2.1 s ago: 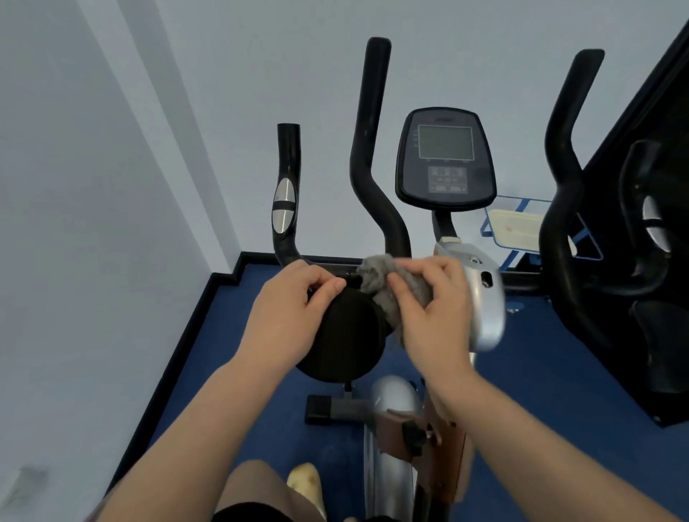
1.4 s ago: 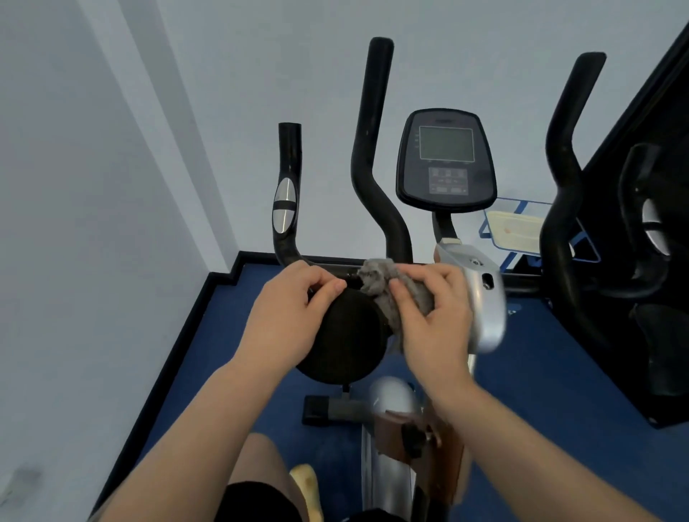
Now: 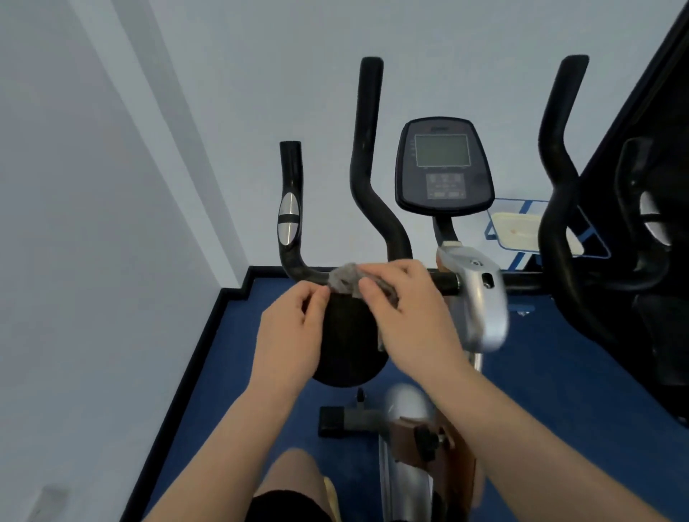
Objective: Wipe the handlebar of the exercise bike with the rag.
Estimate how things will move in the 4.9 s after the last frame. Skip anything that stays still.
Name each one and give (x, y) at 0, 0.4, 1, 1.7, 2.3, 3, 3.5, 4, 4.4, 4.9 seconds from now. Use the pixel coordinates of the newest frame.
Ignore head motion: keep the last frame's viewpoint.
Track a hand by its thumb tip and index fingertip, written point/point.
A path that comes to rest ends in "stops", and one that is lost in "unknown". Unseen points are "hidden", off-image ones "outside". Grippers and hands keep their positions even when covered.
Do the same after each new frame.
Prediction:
gray rag: (355, 281) (352, 282) (337, 281) (344, 282) (329, 280) (340, 282) (350, 292) (342, 281) (333, 287) (328, 292)
left hand: (323, 285)/(340, 297) (322, 287)/(338, 300) (311, 289)/(323, 306) (310, 303)/(324, 307) (311, 305)/(324, 316) (312, 306)/(325, 312) (315, 290)/(333, 298) (310, 292)/(330, 297) (308, 298)/(320, 313) (309, 301)/(309, 320)
right hand: (363, 277)/(358, 259) (363, 292)/(360, 270) (348, 288)/(343, 265) (356, 298)/(362, 277) (342, 271)/(353, 282) (355, 291)/(357, 284) (353, 299)/(362, 302) (347, 287)/(356, 287) (340, 288)/(350, 284) (335, 290)/(340, 290)

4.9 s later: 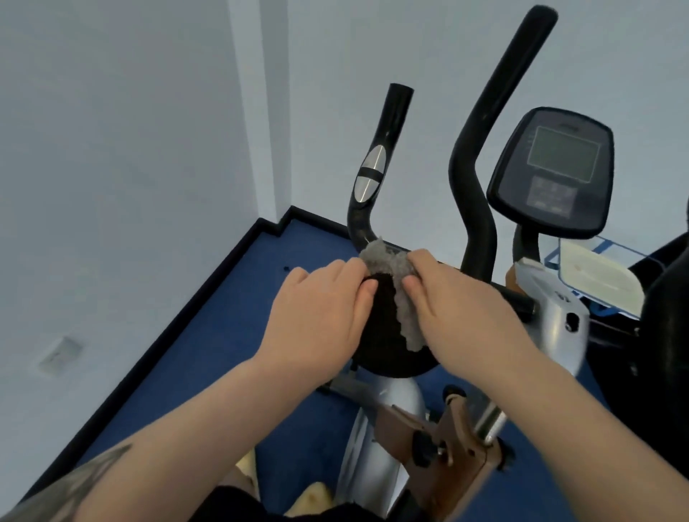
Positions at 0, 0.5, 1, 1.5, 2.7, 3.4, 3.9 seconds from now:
gray rag: (392, 269) (407, 270) (441, 293) (446, 334) (405, 273) (418, 268) (391, 316)
left hand: (373, 273)/(361, 291) (371, 278)/(375, 277) (378, 291)/(409, 272) (380, 300)/(414, 272) (372, 279)/(394, 278) (364, 296)/(371, 279) (340, 317)/(364, 286)
right hand: (402, 270)/(403, 272) (416, 274)/(422, 284) (426, 319)/(432, 310) (426, 341)/(442, 334) (412, 265)/(429, 270) (420, 268)/(428, 246) (379, 323)/(392, 280)

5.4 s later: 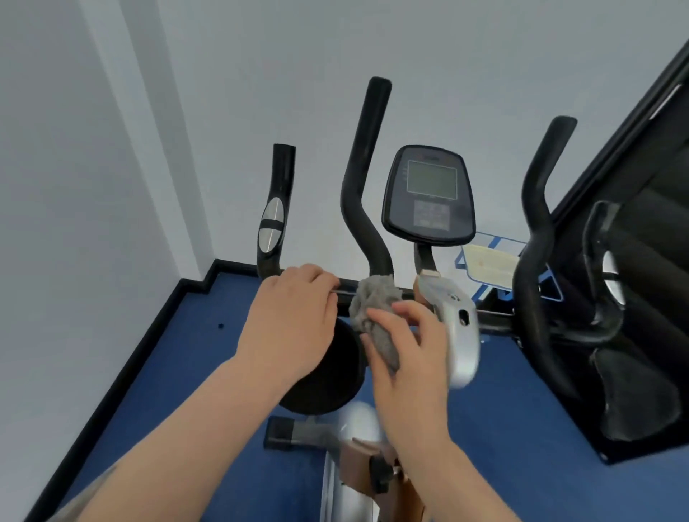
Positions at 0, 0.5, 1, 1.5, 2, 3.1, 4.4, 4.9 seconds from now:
gray rag: (376, 309) (375, 298) (394, 247) (372, 266) (375, 274) (377, 255) (382, 307) (392, 277)
left hand: (333, 286)/(338, 280) (327, 302)/(330, 305) (339, 305)/(343, 311) (339, 302)/(347, 317) (340, 310)/(345, 315) (334, 304)/(338, 316) stops
right hand: (369, 341)/(370, 311) (371, 313)/(372, 290) (381, 264)/(405, 244) (361, 289)/(373, 259) (365, 282)/(377, 262) (379, 257)/(378, 235) (383, 306)/(387, 294) (400, 266)/(403, 255)

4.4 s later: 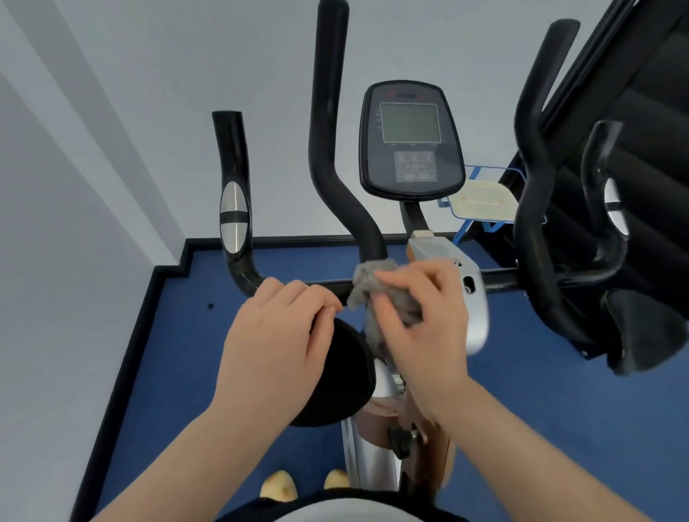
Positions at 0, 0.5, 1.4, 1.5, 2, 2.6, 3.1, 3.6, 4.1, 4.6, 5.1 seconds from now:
gray rag: (380, 293) (385, 256) (350, 225) (347, 228) (320, 156) (320, 130) (312, 120) (314, 162) (302, 116) (305, 151) (311, 137)
left hand: (326, 306)/(334, 314) (325, 307)/(335, 315) (324, 307)/(334, 314) (325, 305)/(336, 311) (253, 100)/(266, 109) (274, 91)/(270, 133) (270, 81)/(267, 127) (276, 99)/(256, 135) (274, 101)/(252, 134) (276, 111)/(252, 136) (268, 116)/(259, 141)
right hand: (381, 291)/(383, 278) (392, 242)/(394, 230) (340, 234)/(340, 223) (336, 228)/(335, 218) (311, 144)/(310, 138) (315, 130)/(312, 122) (295, 112)/(299, 111) (294, 170)/(299, 167) (290, 123)/(296, 128) (288, 170)/(296, 172) (299, 127)/(300, 129)

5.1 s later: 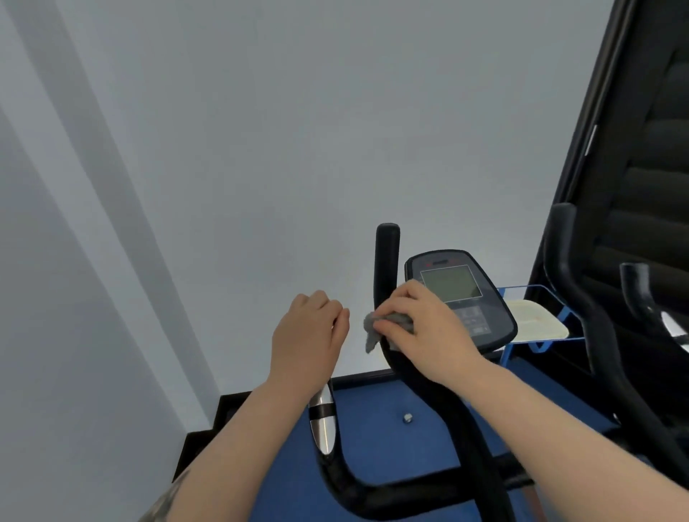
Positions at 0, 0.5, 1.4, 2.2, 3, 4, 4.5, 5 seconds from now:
gray rag: (384, 325) (384, 329) (381, 326) (382, 334) (393, 355) (389, 337) (386, 342) (378, 295)
left hand: (341, 308)/(333, 329) (337, 309)/(333, 332) (339, 315)/(335, 335) (350, 327)/(341, 338) (350, 331)/(341, 342) (319, 341)/(330, 316) stops
right hand: (373, 318)/(372, 319) (378, 335)/(376, 331) (373, 325)/(373, 322) (377, 340)/(376, 339) (384, 357)/(383, 357) (378, 336)/(375, 329) (381, 344)/(378, 338) (376, 297)/(373, 293)

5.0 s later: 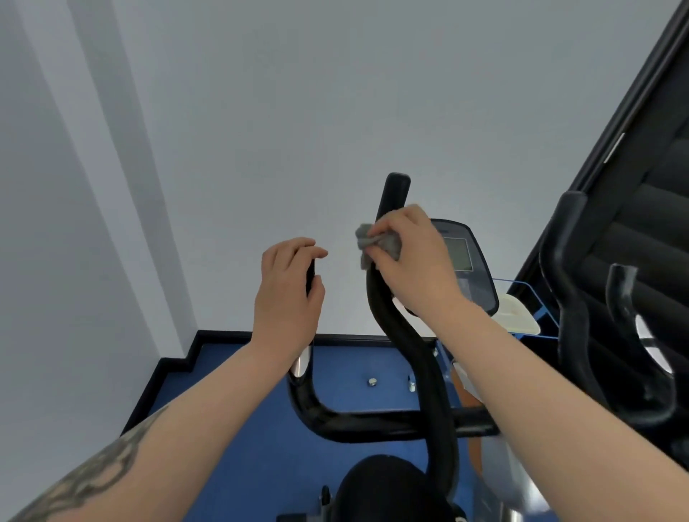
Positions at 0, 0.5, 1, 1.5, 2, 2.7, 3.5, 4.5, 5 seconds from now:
gray rag: (376, 242) (376, 229) (375, 223) (371, 206) (374, 257) (403, 233) (389, 219) (384, 255) (385, 270)
right hand: (373, 244)/(371, 239) (363, 235)/(367, 230) (377, 231)/(369, 210) (373, 218)/(370, 203) (378, 260)/(368, 243) (405, 232)/(413, 225) (392, 226)/(392, 210) (383, 262)/(379, 243) (384, 289)/(382, 258)

